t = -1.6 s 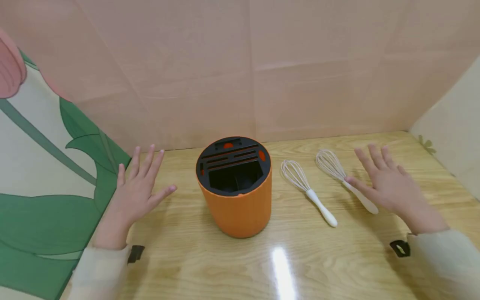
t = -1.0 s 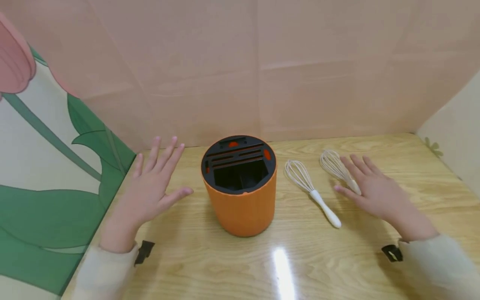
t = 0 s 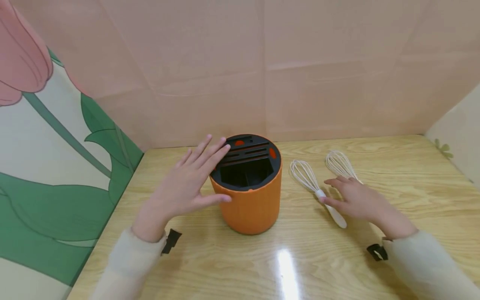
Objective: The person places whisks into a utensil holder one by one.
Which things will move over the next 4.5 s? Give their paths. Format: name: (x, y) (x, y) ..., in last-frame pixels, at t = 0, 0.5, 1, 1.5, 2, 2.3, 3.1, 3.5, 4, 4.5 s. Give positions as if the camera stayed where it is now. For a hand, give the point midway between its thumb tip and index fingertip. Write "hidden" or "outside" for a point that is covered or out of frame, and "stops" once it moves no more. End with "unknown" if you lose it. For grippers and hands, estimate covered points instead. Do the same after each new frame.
white whisk: (319, 193) (319, 193) (319, 193) (322, 192) (320, 189) (317, 187) (309, 173) (306, 169) (305, 157) (288, 142)
right hand: (331, 191) (326, 197) (328, 199) (332, 197) (329, 194) (326, 192) (319, 179) (316, 175) (313, 165) (297, 151)

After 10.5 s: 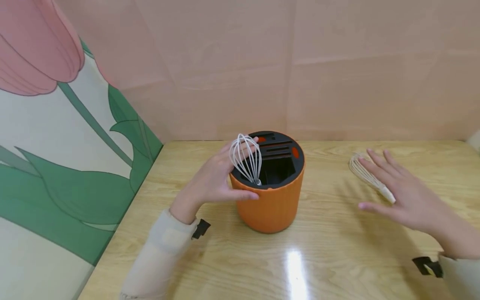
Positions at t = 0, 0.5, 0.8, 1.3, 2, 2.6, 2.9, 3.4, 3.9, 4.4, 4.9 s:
white whisk: (385, 191) (385, 191) (385, 191) (385, 191) (385, 191) (382, 191) (380, 192) (379, 188) (376, 181) (372, 174) (363, 166)
right hand: (368, 182) (384, 177) (392, 178) (396, 182) (396, 194) (395, 195) (392, 197) (390, 191) (386, 186) (381, 180) (373, 173)

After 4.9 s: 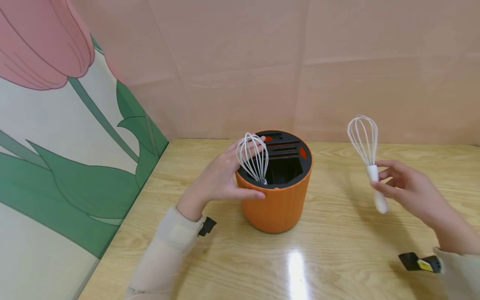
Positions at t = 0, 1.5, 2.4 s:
white whisk: (372, 168) (341, 141) (314, 127)
right hand: (382, 175) (348, 152) (319, 140)

